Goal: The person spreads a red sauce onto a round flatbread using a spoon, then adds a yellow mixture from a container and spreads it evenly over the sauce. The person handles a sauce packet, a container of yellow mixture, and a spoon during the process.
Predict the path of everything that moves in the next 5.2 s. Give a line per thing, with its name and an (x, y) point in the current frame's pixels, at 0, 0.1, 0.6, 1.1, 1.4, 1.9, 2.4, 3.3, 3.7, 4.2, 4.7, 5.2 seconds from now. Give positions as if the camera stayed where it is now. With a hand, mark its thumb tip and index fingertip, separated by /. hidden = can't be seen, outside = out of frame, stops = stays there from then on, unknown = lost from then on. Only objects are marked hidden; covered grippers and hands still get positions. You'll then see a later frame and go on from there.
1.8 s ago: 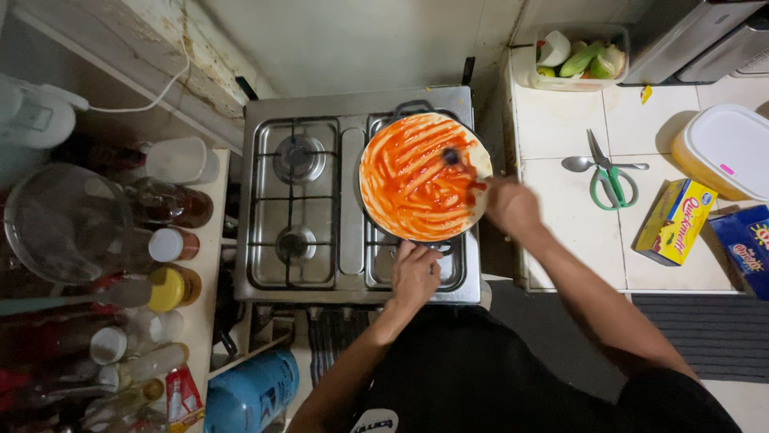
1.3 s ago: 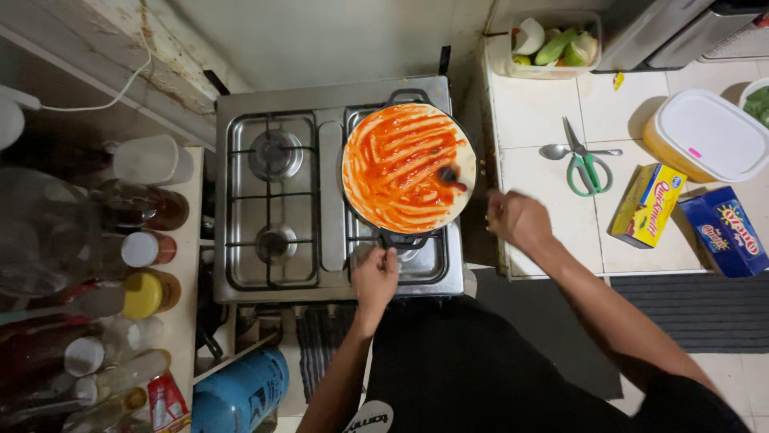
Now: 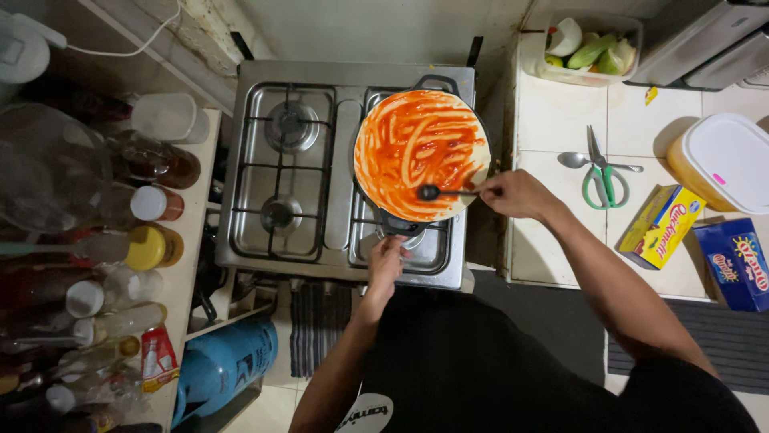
black long-handled measuring spoon: (454, 192) (467, 172) (482, 201) (465, 234) (465, 227) (433, 221) (466, 211) (488, 194) (502, 195) (499, 179) (524, 152) (511, 164)
left hand: (397, 238)/(405, 240) (397, 236)/(405, 242) (398, 238)/(404, 243) (397, 239)/(401, 243) (396, 238)/(400, 244) (396, 237)/(402, 244) (392, 235)/(398, 243) (392, 237)/(378, 236) (390, 235)/(377, 233) (386, 236)/(374, 232) (386, 235)/(377, 232) (389, 231)/(381, 230)
right hand: (491, 194)/(484, 190) (490, 180)/(491, 177) (511, 208)/(507, 206) (501, 247)/(497, 236) (490, 252)/(486, 240) (464, 252)/(462, 242) (485, 240)/(482, 225) (508, 218)/(507, 214) (532, 211)/(528, 205) (521, 206)/(517, 196) (544, 166)/(541, 163) (530, 185)/(530, 180)

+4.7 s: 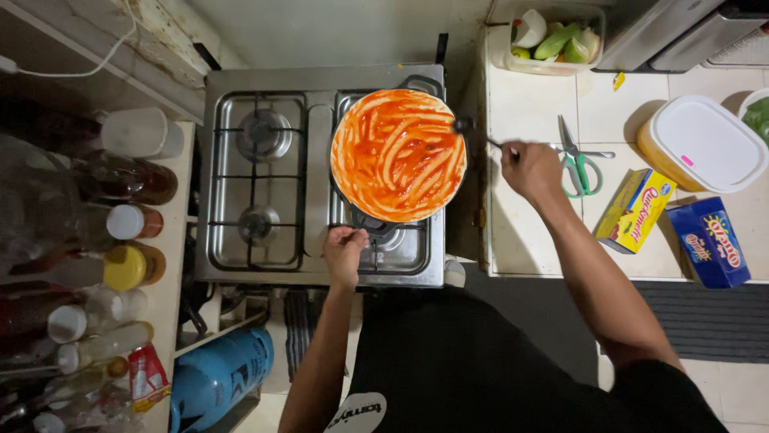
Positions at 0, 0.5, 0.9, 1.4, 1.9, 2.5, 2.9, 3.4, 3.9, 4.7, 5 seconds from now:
black long-handled measuring spoon: (487, 140) (476, 152) (471, 118) (456, 108) (481, 140) (429, 184) (431, 153) (427, 174) (386, 117) (415, 182) (427, 200)
left hand: (361, 232)/(353, 230) (364, 228)/(355, 228) (364, 230)/(358, 230) (365, 230)/(357, 231) (365, 233)/(356, 231) (364, 232)/(358, 232) (362, 237)/(357, 234) (360, 234)/(353, 235) (360, 232)/(353, 233) (359, 237)/(359, 239) (370, 246)/(369, 241)
right hand: (506, 152)/(505, 148) (495, 172)/(496, 167) (494, 131)/(491, 127) (478, 114)/(475, 109) (506, 151)/(503, 147) (457, 177)/(451, 175) (454, 159)/(450, 163) (448, 177)/(448, 178) (400, 133)/(395, 132) (454, 180)/(446, 177) (472, 197)/(461, 191)

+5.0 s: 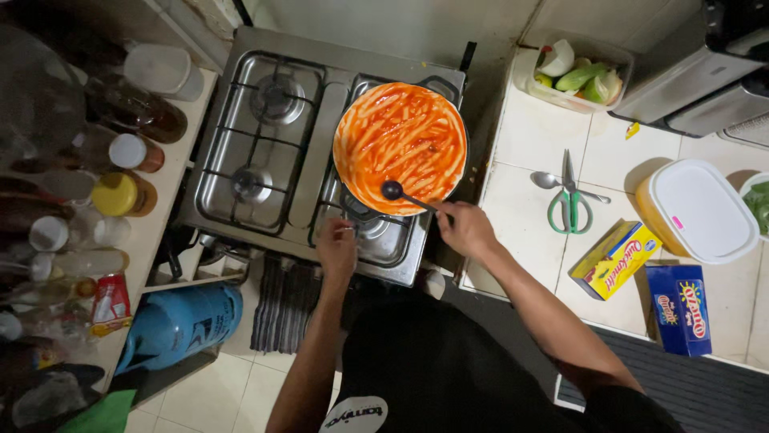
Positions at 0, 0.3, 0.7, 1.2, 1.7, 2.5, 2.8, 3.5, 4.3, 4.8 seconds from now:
black long-handled measuring spoon: (417, 202) (452, 198) (481, 193) (456, 184) (522, 215) (530, 246) stops
clear plastic container of yellow mixture: (691, 214) (691, 214) (691, 214) (691, 214) (691, 214) outside outside (761, 233) outside outside
white plastic lid with pink sticker: (704, 210) (704, 210) (704, 210) (704, 210) (704, 210) outside (726, 213) (693, 209) (739, 290) (739, 290)
left hand: (347, 231)/(347, 225) (398, 189)/(401, 164) (395, 157)/(400, 150) (252, 333)/(264, 345) (412, 268)/(419, 265) (634, 255)/(630, 246) (601, 215)/(601, 204) (626, 202)/(615, 197) (675, 205)/(657, 188) (663, 295)/(636, 259)
right hand: (456, 209)/(448, 200) (475, 210)/(475, 204) (486, 227)/(480, 219) (458, 210)/(458, 202) (520, 240)/(517, 235) (711, 281)/(730, 250) (687, 247)/(690, 217) (645, 218)/(673, 199) outside outside

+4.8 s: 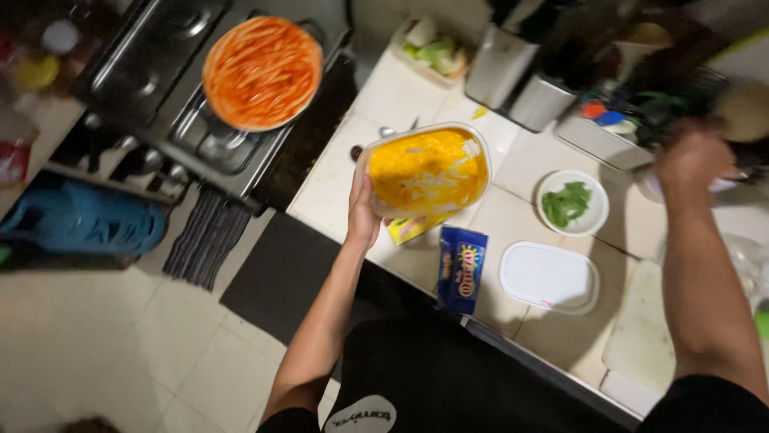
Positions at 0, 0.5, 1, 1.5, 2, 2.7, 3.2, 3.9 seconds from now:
clear plastic container of yellow mixture: (425, 171) (235, 166) (85, 135) (70, 38) outside outside outside outside
long metal spoon: hidden (465, 251) (339, 213) (277, 116) (288, 63) (303, 63) (303, 67) (276, 79)
left hand: (366, 175)/(370, 154) (256, 174)/(262, 155) (170, 151)/(185, 135) (153, 71)/(171, 62) (116, 2)/outside outside outside outside
right hand: (678, 145)/(675, 138) (473, 203)/(470, 211) (284, 216)/(281, 212) (215, 107)/(192, 88) (198, 32)/(186, 9) (207, 41)/(201, 20) (204, 39)/(199, 16) (207, 43)/(207, 43)

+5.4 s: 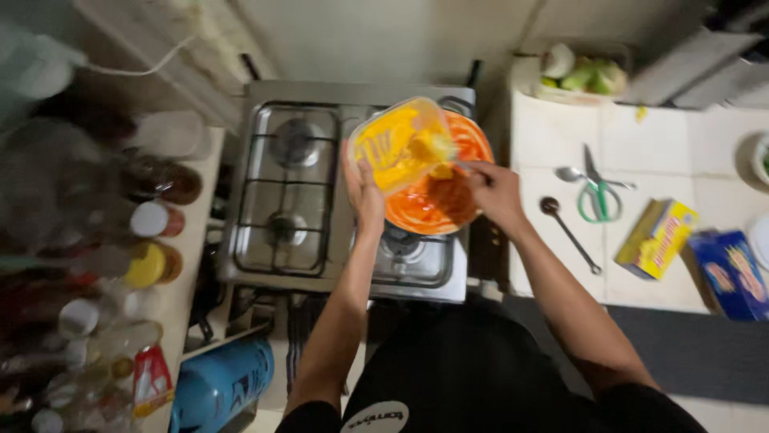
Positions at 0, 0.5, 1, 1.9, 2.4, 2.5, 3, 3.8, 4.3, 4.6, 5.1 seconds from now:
black long-handled measuring spoon: (572, 237) (576, 237) (599, 221) (423, 181) (409, 190) (414, 172) (419, 178) (419, 145) (448, 161) (436, 183) (415, 150)
clear plastic container of yellow mixture: (399, 147) (639, 150) (698, 161) (636, 159) stops
long metal spoon: (457, 162) (671, 158) stops
left hand: (362, 161)/(348, 142) (566, 134)/(554, 128) (637, 141)/(623, 131) (366, 235)/(359, 236) (373, 232)/(360, 234) stops
right hand: (471, 169)/(463, 156) (590, 244)/(589, 235) (596, 236)/(595, 229) (443, 201)/(430, 186) (434, 198)/(422, 188) (436, 184)/(423, 175) (439, 193)/(429, 181) (437, 156)/(425, 146) (455, 183)/(443, 171) (451, 196)/(440, 183) (433, 163)/(425, 155)

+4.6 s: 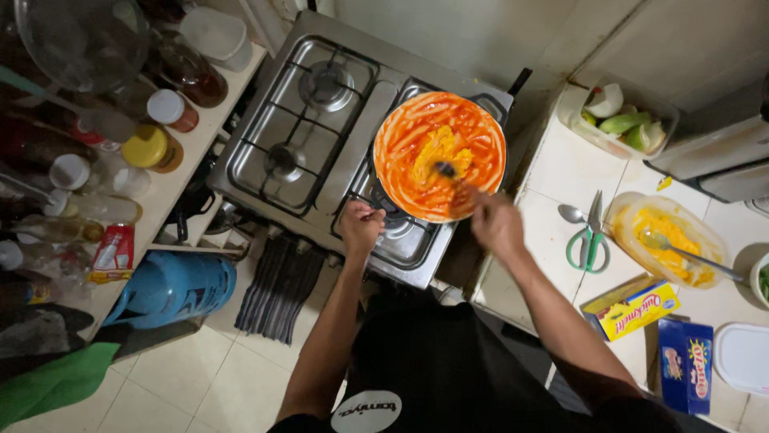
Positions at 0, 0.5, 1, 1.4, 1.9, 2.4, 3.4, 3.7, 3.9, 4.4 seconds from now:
black long-handled measuring spoon: (464, 185) (456, 147) (457, 162) (426, 160) (469, 148) (445, 196) (462, 186) (496, 145) (504, 142) (480, 132)
right hand: (473, 204)/(467, 188) (468, 167)/(463, 156) (463, 188)/(457, 170) (446, 174)/(437, 159) (477, 165)/(471, 155) (465, 207)/(457, 196) (482, 201)/(472, 188) (509, 164)/(502, 151) (510, 156)/(506, 146) (488, 153)/(483, 139)

